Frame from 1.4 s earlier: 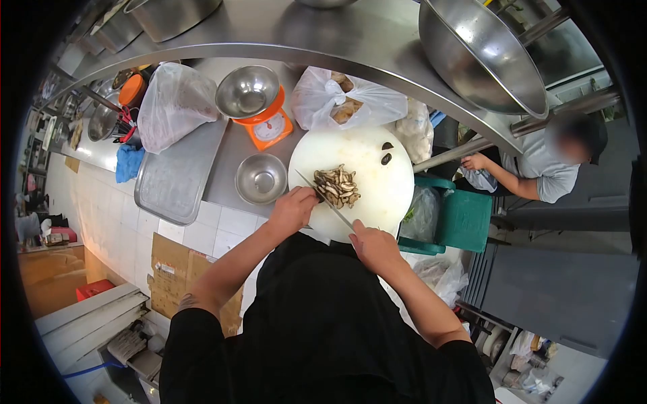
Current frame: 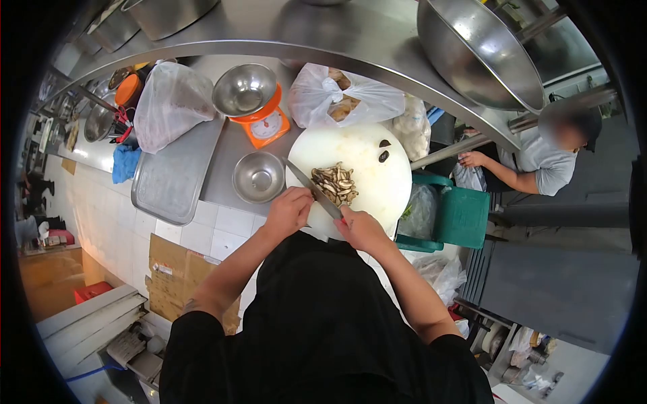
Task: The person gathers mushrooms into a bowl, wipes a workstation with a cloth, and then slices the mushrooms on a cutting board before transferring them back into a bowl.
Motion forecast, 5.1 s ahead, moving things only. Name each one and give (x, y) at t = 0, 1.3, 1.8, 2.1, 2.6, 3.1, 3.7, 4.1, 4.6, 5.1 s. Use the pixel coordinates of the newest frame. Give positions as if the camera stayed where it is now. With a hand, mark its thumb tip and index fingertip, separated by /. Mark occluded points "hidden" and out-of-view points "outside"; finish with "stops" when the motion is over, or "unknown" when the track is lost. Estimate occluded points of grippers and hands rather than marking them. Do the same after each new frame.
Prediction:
red-handled chef's knife: (323, 200) (331, 202) (331, 205) (324, 199) (324, 201) (325, 202) (324, 201) (336, 215) (333, 217) (332, 202)
dark mushroom piece: (383, 157) (315, 200) (317, 196) (317, 197) (316, 196) (316, 198) hidden hidden hidden hidden
dark mushroom piece: (384, 143) (384, 143) (384, 143) (384, 143) (384, 143) (384, 143) (384, 143) (384, 143) (384, 147) (314, 195)
left hand: (308, 203)/(311, 201) (311, 203)/(312, 196) (309, 206)/(314, 202) (309, 205)/(313, 201) (309, 202)/(311, 202) (307, 204)/(311, 202) (308, 203)/(312, 201) (356, 178)/(364, 171) (379, 151)/(385, 144) (305, 203)/(315, 198)
right hand: (338, 222)/(346, 218) (348, 229)/(355, 225) (353, 234)/(360, 230) (343, 226)/(350, 221) (346, 229)/(353, 224) (345, 228)/(353, 224) (340, 223)/(348, 220) (350, 235)/(357, 231) stops

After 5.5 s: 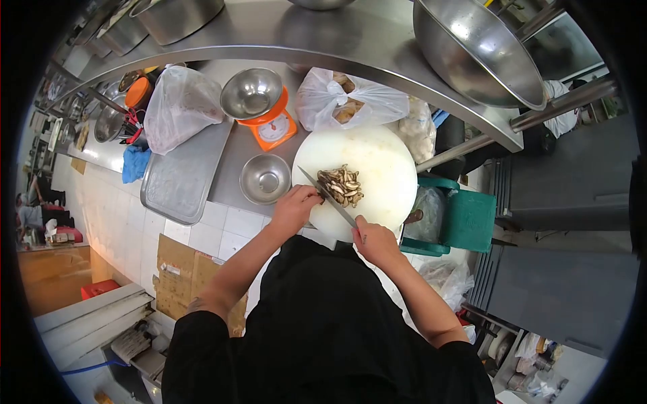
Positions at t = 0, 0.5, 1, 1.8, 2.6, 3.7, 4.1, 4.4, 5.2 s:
red-handled chef's knife: (334, 204) (332, 205) (328, 201) (331, 206) (344, 207) (362, 235) (318, 220) (322, 222) (307, 247)
pile of sliced mushrooms: (342, 186) (342, 186) (342, 186) (342, 186) (342, 186) (349, 189) (347, 193) (347, 184) (270, 188)
left hand: (314, 205)/(320, 200) (316, 205)/(319, 202) (316, 205)/(317, 202) (315, 205)/(316, 202) (330, 224)/(337, 209) (354, 200)/(360, 174) (359, 206)/(359, 190) (361, 195)/(360, 191) (278, 161)/(274, 164)
right hand: (355, 230)/(362, 227) (351, 233)/(357, 229) (344, 226)/(351, 220) (350, 234)/(357, 228) (363, 236)/(361, 217) (354, 256)/(351, 263) (304, 226)/(307, 234) (306, 229)/(308, 236) (304, 274)/(312, 281)

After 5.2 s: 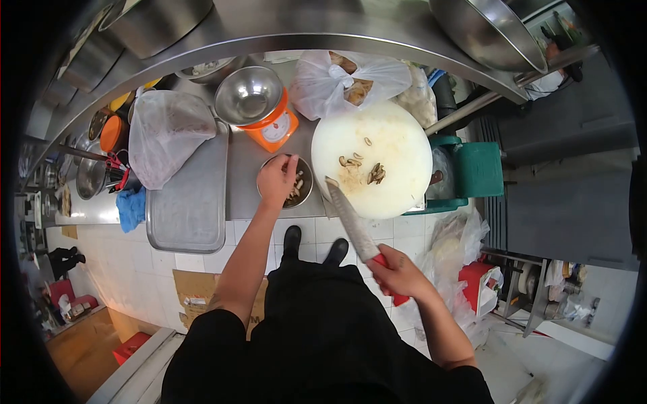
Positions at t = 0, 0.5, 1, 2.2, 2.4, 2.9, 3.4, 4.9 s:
red-handled chef's knife: (359, 234) (396, 221) (391, 221) (326, 220) (325, 221) (350, 231) (357, 231) (383, 161)
small steel bowl: (286, 182) (286, 182) (286, 182) (286, 182) (286, 182) (286, 182) (286, 182) outside
pile of sliced mushrooms: (293, 188) (283, 180) (283, 180) (292, 184) (291, 187) (293, 188) (293, 188) outside
left hand: (294, 158)/(290, 162) (355, 152)/(364, 143) (343, 167)/(353, 150) (293, 189)/(292, 171) (291, 185)/(290, 174) (296, 180)/(294, 173) (336, 188)/(338, 181) outside
right hand: (365, 261)/(374, 266) (400, 251)/(398, 250) (394, 244)/(389, 247) (336, 242)/(339, 242) (335, 245)/(337, 247) (366, 260)/(365, 262) (367, 256)/(362, 258) (403, 194)/(399, 173)

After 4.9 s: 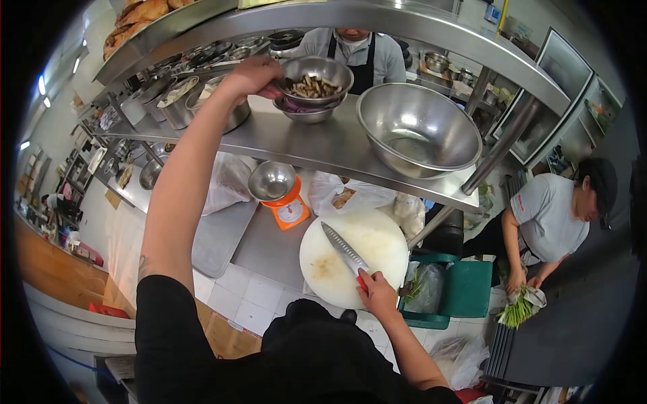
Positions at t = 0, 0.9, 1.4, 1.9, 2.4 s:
red-handled chef's knife: (350, 258) (366, 287) (339, 304) (337, 297) (348, 294)
pile of sliced mushrooms: (312, 88) (325, 78) hidden hidden hidden
left hand: (280, 70)/(281, 72) (261, 246)/(265, 248) (258, 257)/(263, 259) (248, 280)/(253, 282) (240, 303)/(246, 303)
right hand: (360, 290)/(361, 272) (365, 316)/(366, 306) (341, 328)/(352, 314) (343, 317)/(352, 301) (347, 313)/(355, 298)

